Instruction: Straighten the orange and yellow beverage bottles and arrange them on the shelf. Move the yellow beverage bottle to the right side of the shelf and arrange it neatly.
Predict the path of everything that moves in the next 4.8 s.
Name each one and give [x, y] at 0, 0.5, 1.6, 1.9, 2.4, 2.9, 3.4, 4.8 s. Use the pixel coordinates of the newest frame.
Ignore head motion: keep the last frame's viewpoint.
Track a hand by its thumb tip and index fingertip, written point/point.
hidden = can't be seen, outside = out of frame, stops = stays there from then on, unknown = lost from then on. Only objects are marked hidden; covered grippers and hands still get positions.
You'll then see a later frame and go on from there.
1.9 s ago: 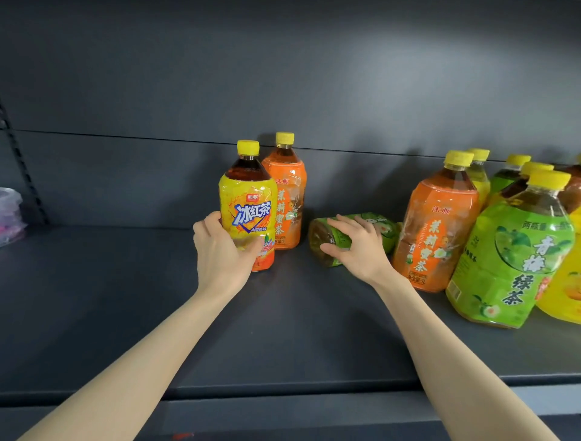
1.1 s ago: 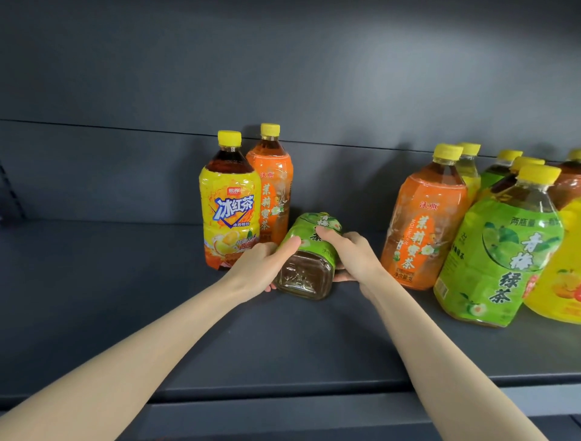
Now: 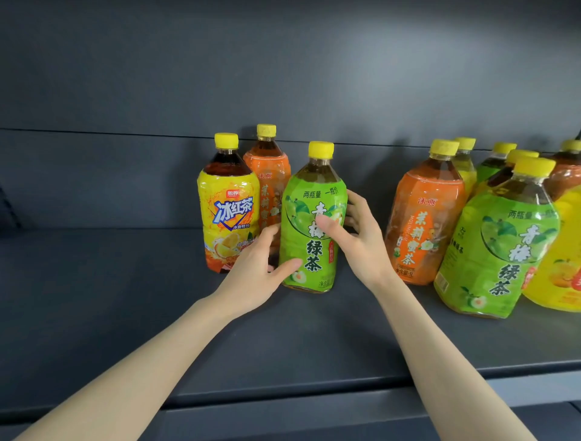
yellow pear drink bottle: [558, 255] [558, 255] [558, 255] outside outside [568, 226] [566, 224] [543, 230]
yellow-label iced tea bottle: [504, 175] [504, 175] [504, 175] [504, 175] [504, 175] [505, 237] [569, 246] outside
left hand: [301, 257]/[287, 220] [288, 251]/[283, 247] outside outside/[558, 227] outside/[570, 235] [555, 173]/[525, 145] outside outside
right hand: [315, 217]/[333, 190] [330, 236]/[338, 215] outside outside outside outside outside outside

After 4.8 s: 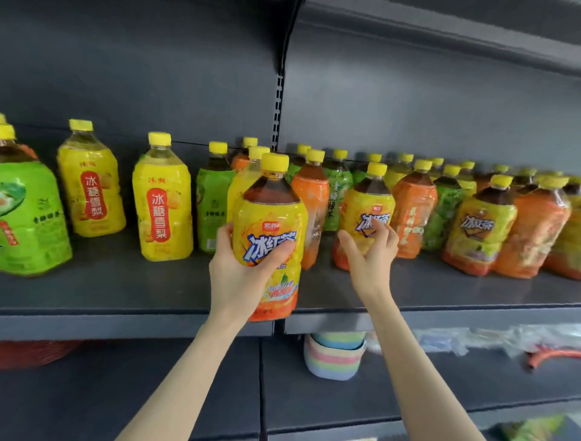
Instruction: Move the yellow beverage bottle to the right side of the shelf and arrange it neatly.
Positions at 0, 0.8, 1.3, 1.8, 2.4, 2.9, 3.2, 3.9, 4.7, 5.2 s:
yellow-label iced tea bottle: [270, 241] [368, 251] outside outside outside outside outside outside outside outside
yellow-label iced tea bottle: [366, 218] [469, 269] outside outside outside outside outside outside outside hidden
left hand: [291, 245]/[255, 220] [400, 258]/[365, 232] outside outside outside outside outside outside outside outside
right hand: [342, 234]/[368, 220] [460, 258]/[461, 251] outside outside outside outside outside outside outside outside

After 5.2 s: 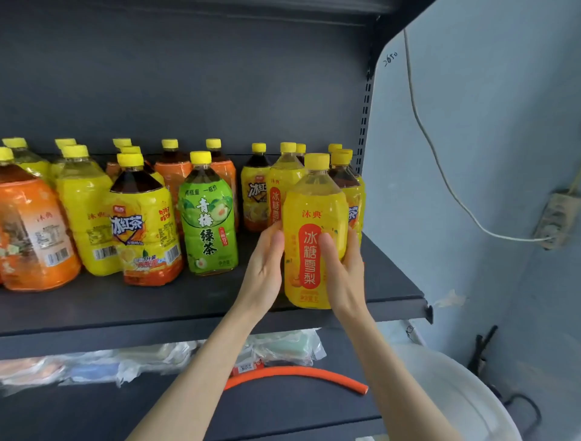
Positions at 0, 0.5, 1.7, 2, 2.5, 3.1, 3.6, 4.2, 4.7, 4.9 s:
yellow pear drink bottle: [315, 235] [348, 233] [349, 233] [344, 245] [191, 277] outside outside outside outside outside
yellow pear drink bottle: [285, 182] [282, 195] [280, 221] [262, 240] [47, 303] outside outside outside outside outside
left hand: [278, 232]/[289, 217] [290, 191]/[256, 189] [294, 221]/[269, 212] [270, 243]/[255, 225] [2, 308]/[57, 277] outside outside outside outside outside
right hand: [320, 231]/[328, 217] [352, 229]/[359, 223] [354, 230]/[354, 226] [349, 245]/[349, 240] [179, 277]/[200, 264] outside outside outside outside outside

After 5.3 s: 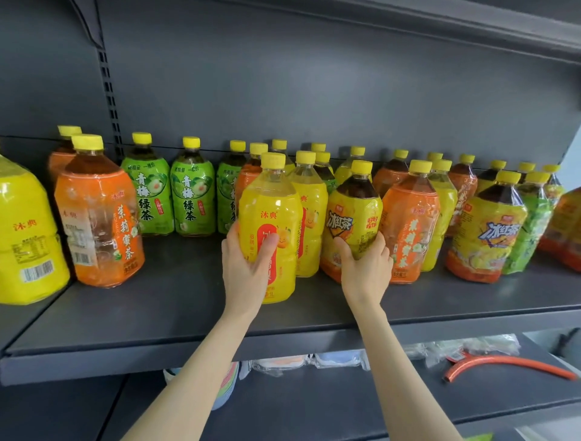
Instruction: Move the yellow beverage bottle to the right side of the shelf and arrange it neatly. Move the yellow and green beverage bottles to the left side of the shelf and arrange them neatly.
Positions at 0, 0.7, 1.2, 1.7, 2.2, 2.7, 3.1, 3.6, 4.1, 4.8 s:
yellow pear drink bottle: [270, 230] [267, 229] [273, 245] stops
yellow-label iced tea bottle: [352, 223] [357, 247] [496, 276] outside outside outside outside outside outside outside
yellow-label iced tea bottle: [486, 230] [486, 230] [486, 230] [494, 229] [518, 236] outside outside [545, 221] [524, 214] [526, 218]
left hand: [273, 233]/[246, 216] [278, 251]/[244, 232] [424, 268]/[415, 261] [515, 225]/[468, 208] [553, 240]/[509, 222] outside outside/[569, 228] outside/[520, 217] [548, 218]/[504, 212] [577, 246]/[577, 248]
right hand: [339, 236]/[379, 230] [355, 252]/[367, 238] [512, 281]/[497, 271] outside outside outside outside outside outside outside

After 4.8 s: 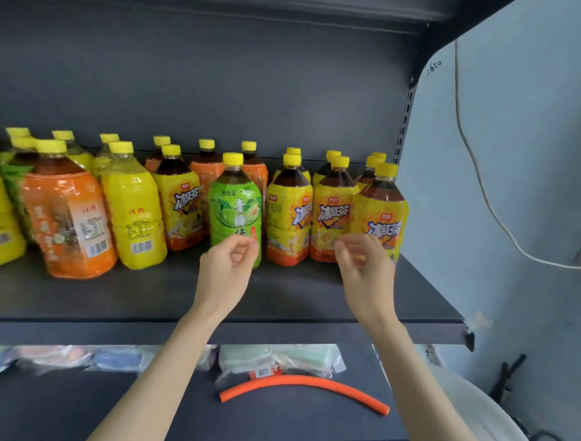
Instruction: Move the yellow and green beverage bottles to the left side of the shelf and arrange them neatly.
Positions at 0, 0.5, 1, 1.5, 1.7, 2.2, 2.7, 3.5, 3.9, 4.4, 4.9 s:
green plum tea bottle: [235, 209] [218, 214] [193, 204] [142, 202] [142, 202] [142, 202] [142, 202] [142, 202] [142, 202] hidden hidden
yellow-label iced tea bottle: [178, 200] [178, 200] [178, 200] [178, 200] [178, 200] [173, 203] [158, 229] [12, 246] outside outside outside
left hand: [257, 243]/[260, 245] [138, 236]/[115, 218] [143, 237]/[113, 204] [140, 188]/[95, 160] [135, 190]/[100, 165] [115, 192]/[85, 158] [97, 193]/[79, 167] outside outside outside outside
right hand: [339, 243]/[333, 243] [205, 231]/[249, 210] [195, 216]/[244, 188] [177, 165]/[194, 151] [158, 144]/[188, 134] [160, 155]/[176, 150] [138, 180]/[161, 171] outside outside outside outside

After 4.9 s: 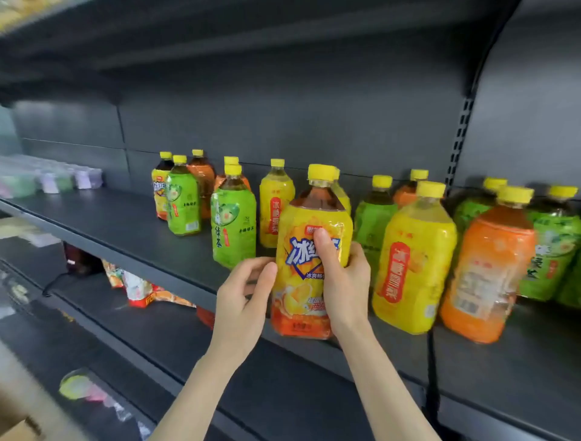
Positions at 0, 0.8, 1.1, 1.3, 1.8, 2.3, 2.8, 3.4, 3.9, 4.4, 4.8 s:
yellow-label iced tea bottle: [163, 188] [163, 188] [163, 188] [161, 185] [177, 190] [144, 203] [156, 205] [161, 204] [137, 229] outside hidden
yellow-label iced tea bottle: [311, 255] [154, 218] [149, 207] [151, 204] [152, 201] [151, 202] [143, 201] [145, 203] [99, 236] hidden hidden
left hand: [273, 265]/[280, 260] [143, 223]/[161, 225] [143, 207]/[147, 204] [151, 193]/[147, 191] [162, 187]/[163, 185] [108, 203]/[125, 184] [134, 208]/[130, 181] [138, 199]/[145, 193] [84, 216]/[111, 210] outside unknown
right hand: [318, 236]/[319, 233] [161, 203]/[182, 212] [152, 196]/[183, 205] [154, 195]/[187, 202] [158, 194]/[184, 199] [160, 197]/[184, 198] [153, 197]/[174, 198] [152, 195]/[180, 199] [105, 223]/[151, 234] unknown

